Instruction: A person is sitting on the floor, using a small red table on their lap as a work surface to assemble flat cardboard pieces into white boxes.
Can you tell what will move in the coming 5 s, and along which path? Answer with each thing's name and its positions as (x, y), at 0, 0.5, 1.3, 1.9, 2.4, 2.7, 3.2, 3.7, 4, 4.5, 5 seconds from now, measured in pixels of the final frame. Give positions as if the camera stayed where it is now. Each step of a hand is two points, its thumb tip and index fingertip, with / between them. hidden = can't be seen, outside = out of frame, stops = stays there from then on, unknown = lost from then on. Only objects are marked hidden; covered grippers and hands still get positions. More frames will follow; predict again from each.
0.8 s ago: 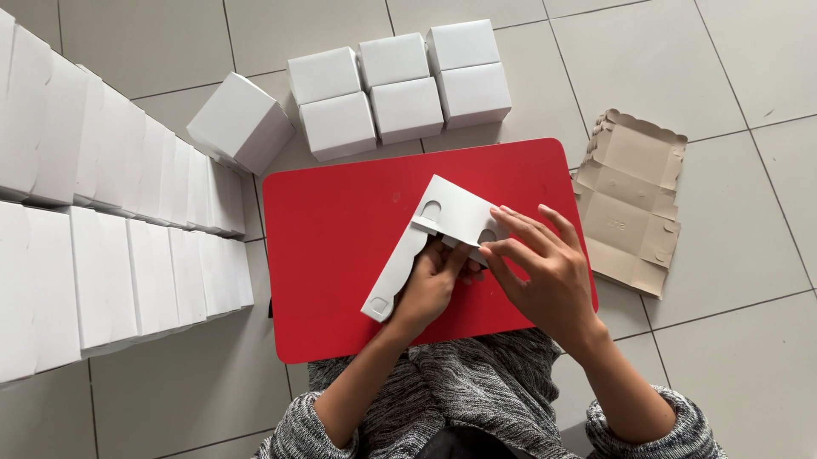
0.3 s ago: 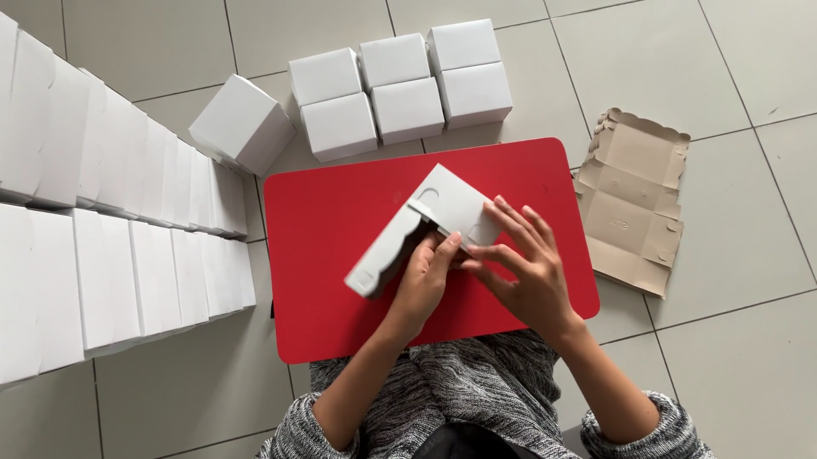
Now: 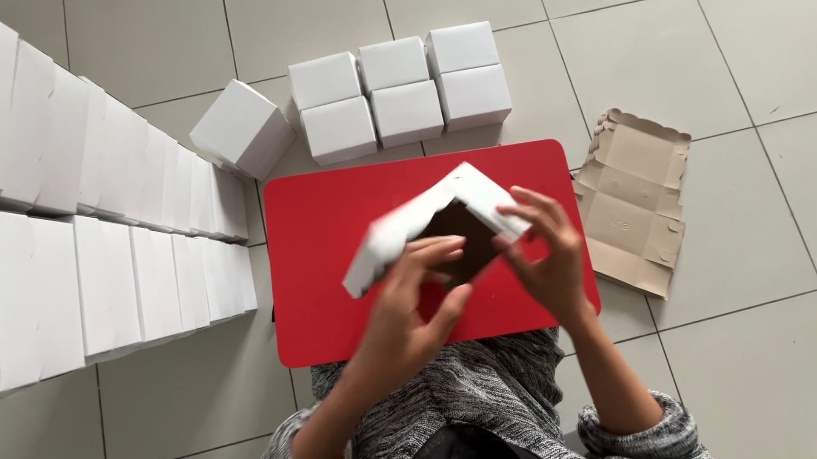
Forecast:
white cardboard box: (444, 227) (461, 288) (471, 292) (491, 292) (447, 255) (447, 252) (432, 252) (424, 243) (379, 187) (224, 68) (231, 103)
left hand: (462, 285)/(455, 241) (379, 267)/(417, 286) (389, 260)/(428, 264) (440, 266)/(440, 214) (415, 244)/(426, 206) (426, 247)/(414, 198) (452, 290)/(418, 223) (393, 261)/(366, 228) (353, 208)/(325, 188) (220, 134)/(188, 114) (254, 150)/(225, 147)
right hand: (496, 234)/(501, 206) (512, 213)/(507, 226) (508, 220)/(512, 221) (500, 230)/(507, 217) (467, 318)/(447, 274) (458, 328)/(452, 243) (460, 248)/(480, 209) (464, 237)/(473, 220) (419, 167)/(419, 160) (270, 40)/(266, 33) (247, 80)/(252, 69)

